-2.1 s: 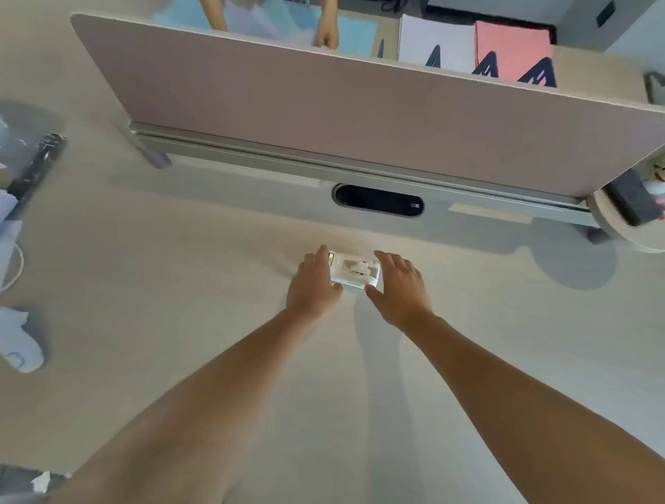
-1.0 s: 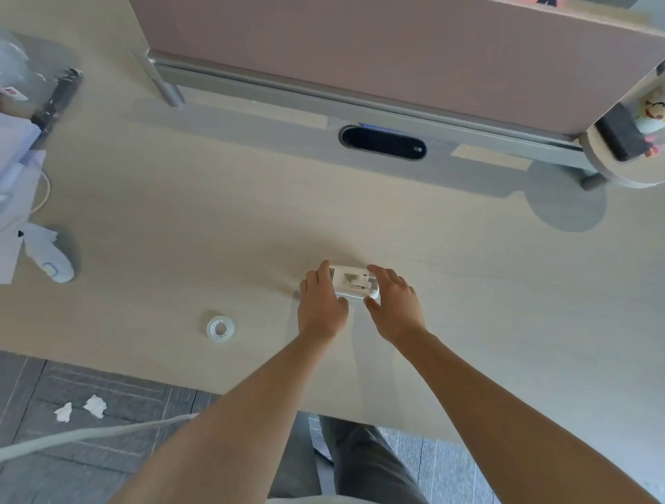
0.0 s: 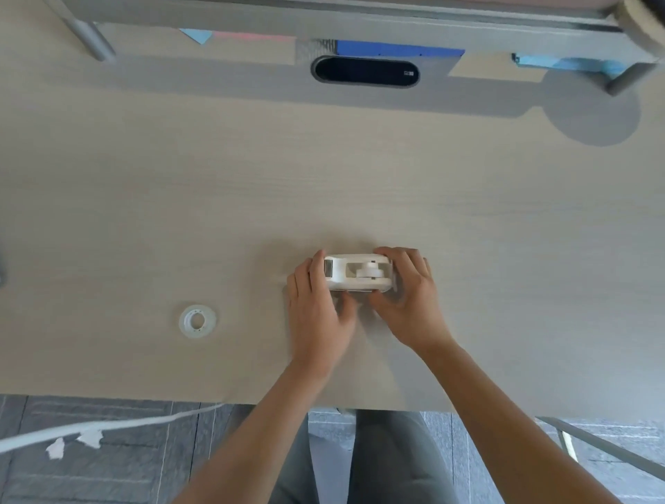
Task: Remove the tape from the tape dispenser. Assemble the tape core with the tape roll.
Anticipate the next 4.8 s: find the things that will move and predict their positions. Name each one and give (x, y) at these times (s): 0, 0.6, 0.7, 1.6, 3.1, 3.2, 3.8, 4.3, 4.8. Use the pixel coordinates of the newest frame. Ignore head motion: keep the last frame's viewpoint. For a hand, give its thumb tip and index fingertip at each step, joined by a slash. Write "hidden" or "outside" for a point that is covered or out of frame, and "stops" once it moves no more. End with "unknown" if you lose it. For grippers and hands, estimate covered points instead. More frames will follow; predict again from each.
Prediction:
white tape dispenser: (357, 273) (351, 324) (352, 331) (350, 354) (324, 403) stops
empty white tape ring: (369, 270) (369, 287) (369, 291) (364, 301) (300, 384) (296, 387) (296, 395) (302, 390) (304, 381)
small white square tape core: (370, 270) (371, 288) (370, 289) hidden (302, 376) (298, 379) (298, 387) (304, 381) (306, 373)
left hand: (344, 295)/(320, 255) (361, 319)/(314, 274) (365, 333)/(335, 289) (362, 335)/(342, 293) (292, 370)/(296, 362) (289, 373)/(294, 365) (289, 388)/(296, 373) (296, 383)/(303, 368) (294, 381)/(302, 366)
right hand: (369, 292)/(377, 255) (379, 306)/(384, 268) (382, 304)/(386, 266) (367, 296)/(362, 291) (310, 393)/(305, 369) (306, 396)/(302, 372) (306, 401)/(302, 379) (313, 395)/(308, 376) (317, 380)/(309, 357)

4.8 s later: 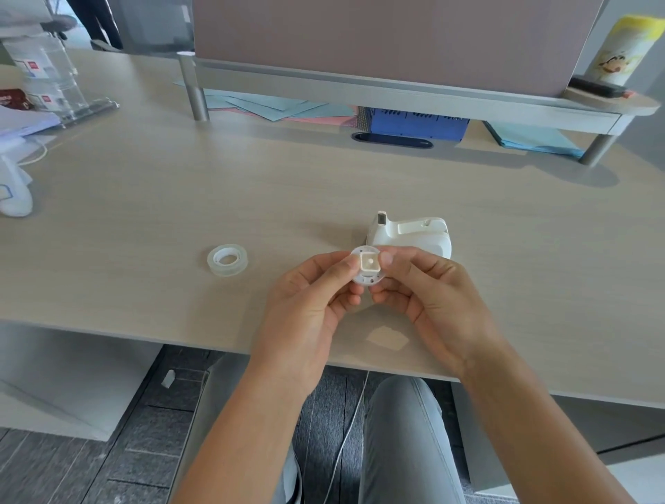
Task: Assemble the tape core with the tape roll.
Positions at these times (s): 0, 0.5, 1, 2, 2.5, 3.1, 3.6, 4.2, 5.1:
empty white tape ring: (368, 266) (336, 282) (315, 287) stops
small white square tape core: (369, 263) (344, 276) (331, 247) (310, 242) (319, 241) (319, 241) (333, 233) (341, 247) (332, 248)
clear tape roll: (228, 260) (228, 260) (228, 260) (262, 232) (305, 232) (304, 228) (319, 228) (326, 238) (326, 240)
left hand: (356, 264)/(363, 260) (327, 270)/(328, 270) (309, 269)/(303, 274) (255, 250)/(261, 237) (290, 251)/(301, 238) (291, 247)/(305, 233) (311, 258)/(319, 229) (319, 264)/(322, 242) (312, 257)/(320, 242)
right hand: (387, 260)/(371, 253) (346, 285)/(344, 272) (340, 246)/(337, 247) (315, 249)/(320, 246) (324, 257)/(326, 228) (335, 256)/(328, 231) (341, 249)/(347, 216) (357, 249)/(347, 228) (350, 252)/(343, 236)

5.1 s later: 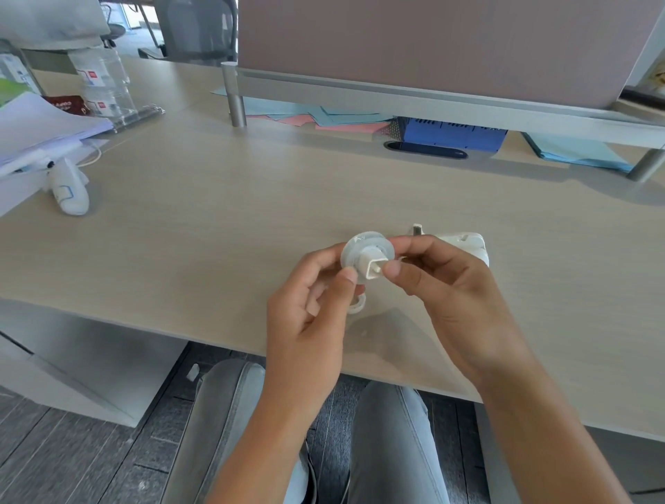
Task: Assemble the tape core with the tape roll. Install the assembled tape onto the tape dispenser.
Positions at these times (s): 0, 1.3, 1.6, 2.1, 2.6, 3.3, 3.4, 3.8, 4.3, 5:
small white square tape core: (372, 263) (386, 269) (388, 268) (399, 268) (441, 275) (491, 284) (490, 285) (488, 288) (492, 239) (471, 236)
clear tape roll: (367, 255) (385, 263) (386, 263) (406, 261) (443, 269) (492, 281) (492, 282) (488, 285) (495, 236) (473, 231)
left hand: (352, 270)/(361, 256) (380, 281)/(378, 269) (383, 282)/(377, 270) (375, 280)/(387, 266) (430, 279)/(433, 263) (480, 289)/(479, 272) (479, 291)/(478, 275) (465, 289)/(470, 277) (459, 265)/(442, 237) (467, 291)/(432, 232)
right hand: (392, 268)/(383, 251) (399, 276)/(394, 254) (403, 280)/(399, 254) (410, 277)/(406, 256) (456, 278)/(450, 258) (513, 282)/(496, 271) (513, 284)/(497, 273) (513, 292)/(497, 275) (501, 238)/(503, 228) (477, 233)/(483, 229)

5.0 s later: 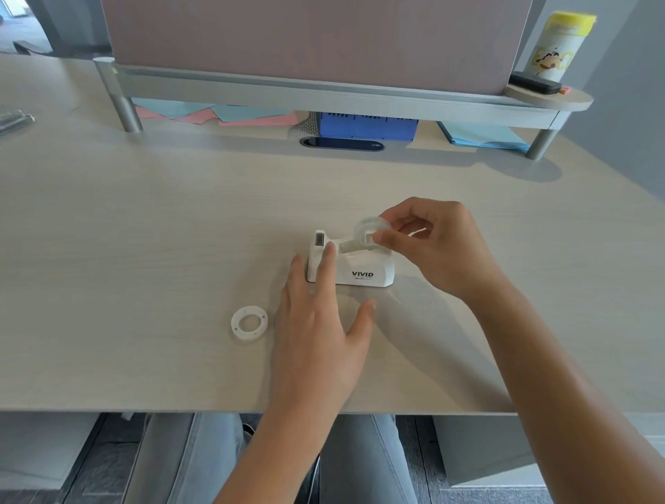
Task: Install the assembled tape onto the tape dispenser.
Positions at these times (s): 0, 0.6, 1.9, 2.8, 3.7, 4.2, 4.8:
white tape dispenser: (352, 265) (355, 265) (374, 276) (355, 265) (352, 265) (366, 270) (366, 270)
small white square tape core: (371, 238) (369, 243) (392, 249) (372, 243) (368, 247) hidden hidden
clear tape roll: (373, 233) (371, 238) (390, 245) (373, 237) (362, 243) (359, 244) (369, 240)
left hand: (370, 298)/(329, 240) (362, 286)/(323, 240) (380, 251)/(386, 247) (358, 290)/(319, 234) (368, 293)/(336, 244) (347, 257)/(333, 233) (360, 234)/(363, 228)
right hand: (377, 235)/(382, 229) (378, 238)/(380, 232) (410, 245)/(401, 242) (374, 242)/(372, 230) (379, 237)/(367, 235) (373, 241)/(373, 223) (371, 243)/(381, 229)

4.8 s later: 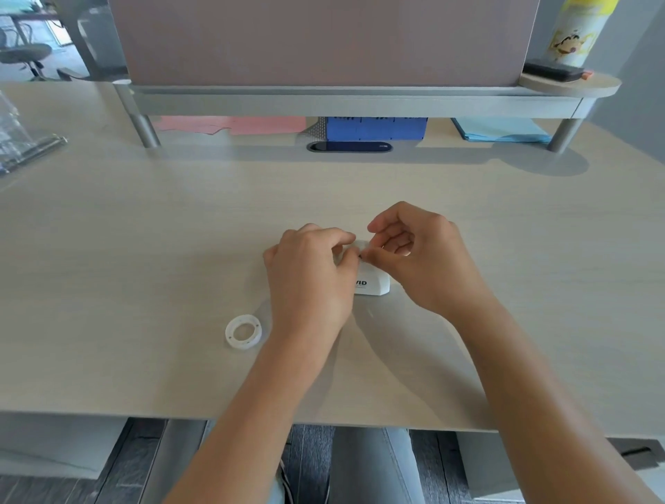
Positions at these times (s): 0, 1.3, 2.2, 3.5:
white tape dispenser: (367, 280) (367, 280) (335, 274) (329, 273)
clear tape roll: (361, 247) (353, 250) (352, 250) (344, 251)
left hand: (351, 242)/(354, 236) (324, 231)/(323, 213) (266, 236)/(273, 223) (287, 276)/(304, 244)
right hand: (363, 250)/(373, 236) (359, 250)/(361, 229) (340, 241)/(358, 241) (355, 222)/(353, 222)

